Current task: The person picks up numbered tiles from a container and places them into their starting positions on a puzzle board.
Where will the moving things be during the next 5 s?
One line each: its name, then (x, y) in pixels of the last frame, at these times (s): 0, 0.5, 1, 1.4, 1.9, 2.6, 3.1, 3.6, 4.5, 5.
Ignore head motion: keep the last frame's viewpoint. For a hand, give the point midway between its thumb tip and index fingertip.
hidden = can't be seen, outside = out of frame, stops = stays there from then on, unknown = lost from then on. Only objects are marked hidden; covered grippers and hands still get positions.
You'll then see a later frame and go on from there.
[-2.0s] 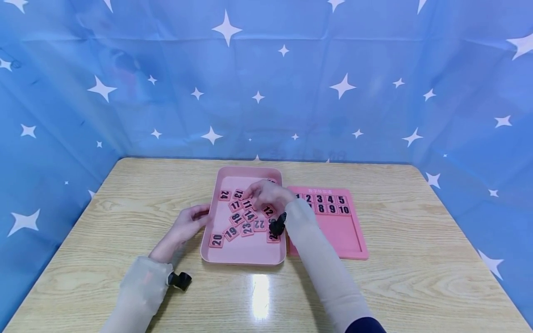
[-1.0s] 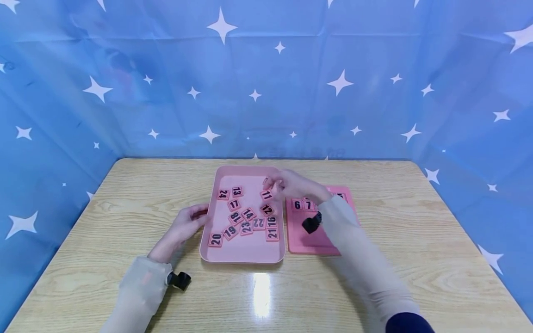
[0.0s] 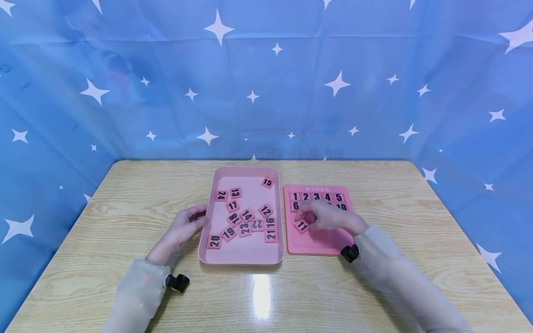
pink number tile 12: (266, 211) (266, 211) (266, 211) (266, 211) (266, 211) (265, 210) (270, 205) (302, 208) (308, 215) (308, 215)
right hand: (311, 225) (309, 227) (310, 220) (303, 210) (270, 206) (269, 210) (271, 207) (307, 210) (316, 216) (317, 212)

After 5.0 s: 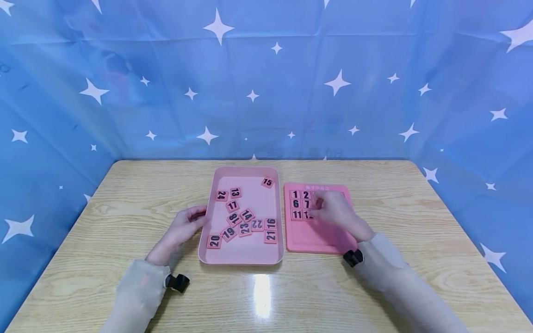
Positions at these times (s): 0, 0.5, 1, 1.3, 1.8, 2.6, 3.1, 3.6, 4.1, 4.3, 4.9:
pink number tile 13: (235, 192) (235, 192) (235, 192) (235, 192) (235, 193) (263, 185) (306, 205) (323, 222) stops
right hand: (317, 212) (262, 184) (243, 187) (242, 191) (244, 192) (272, 186) (316, 206) (333, 224) (336, 226) stops

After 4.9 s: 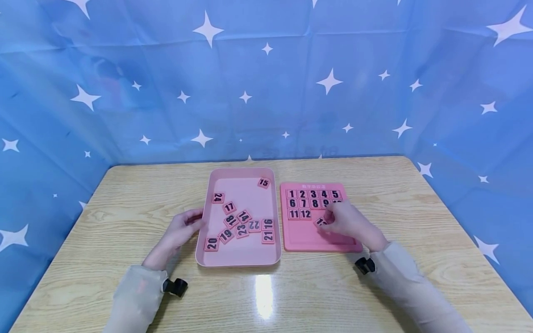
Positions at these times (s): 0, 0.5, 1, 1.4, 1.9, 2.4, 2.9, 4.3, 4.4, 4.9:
pink number tile 14: (243, 216) (243, 216) (243, 216) (243, 216) (243, 216) (243, 216) (243, 216) (297, 207) (307, 210) (331, 222)
right hand: (330, 226) (326, 217) (326, 208) (299, 187) (264, 187) (248, 205) (250, 214) (305, 208) (315, 211) (341, 224)

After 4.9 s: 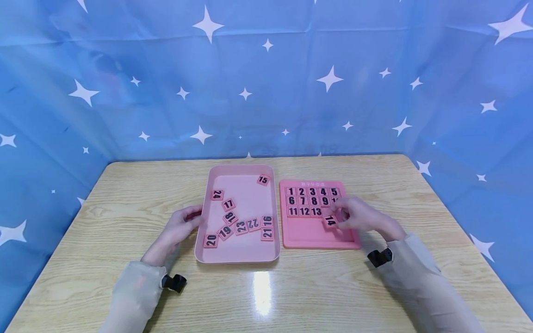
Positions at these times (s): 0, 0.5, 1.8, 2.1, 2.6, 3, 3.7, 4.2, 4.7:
pink number tile 15: (262, 179) (262, 179) (262, 179) (262, 179) (262, 179) (263, 180) (256, 183) (244, 190) (243, 190)
right hand: (340, 222) (341, 223) (337, 213) (324, 197) (269, 180) (266, 177) (263, 183) (253, 182) (253, 182)

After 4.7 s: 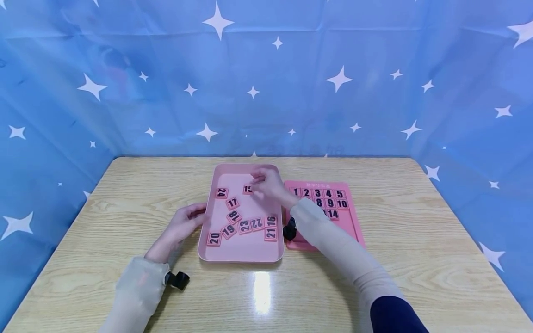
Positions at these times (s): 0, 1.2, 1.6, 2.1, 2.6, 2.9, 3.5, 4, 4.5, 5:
pink number tile 15: (247, 189) (247, 190) (247, 189) (248, 189) (249, 183) (261, 181) (318, 193) (346, 213) stops
right hand: (258, 181) (256, 186) (255, 188) (254, 188) (256, 182) (268, 179) (326, 192) (355, 211) stops

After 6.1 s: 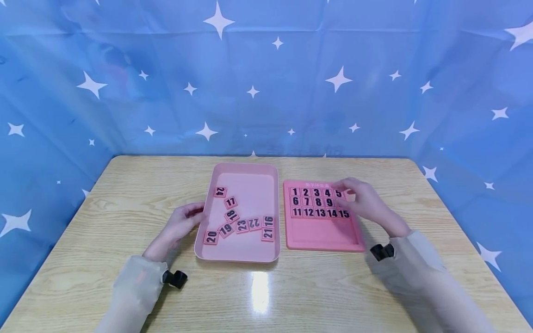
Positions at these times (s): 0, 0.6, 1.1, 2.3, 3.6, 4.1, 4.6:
pink number tile 16: (268, 221) (268, 221) (268, 221) (267, 220) (249, 200) stops
right hand: (341, 195) (273, 190) (253, 202) (266, 218) (255, 193) (256, 199) (255, 201)

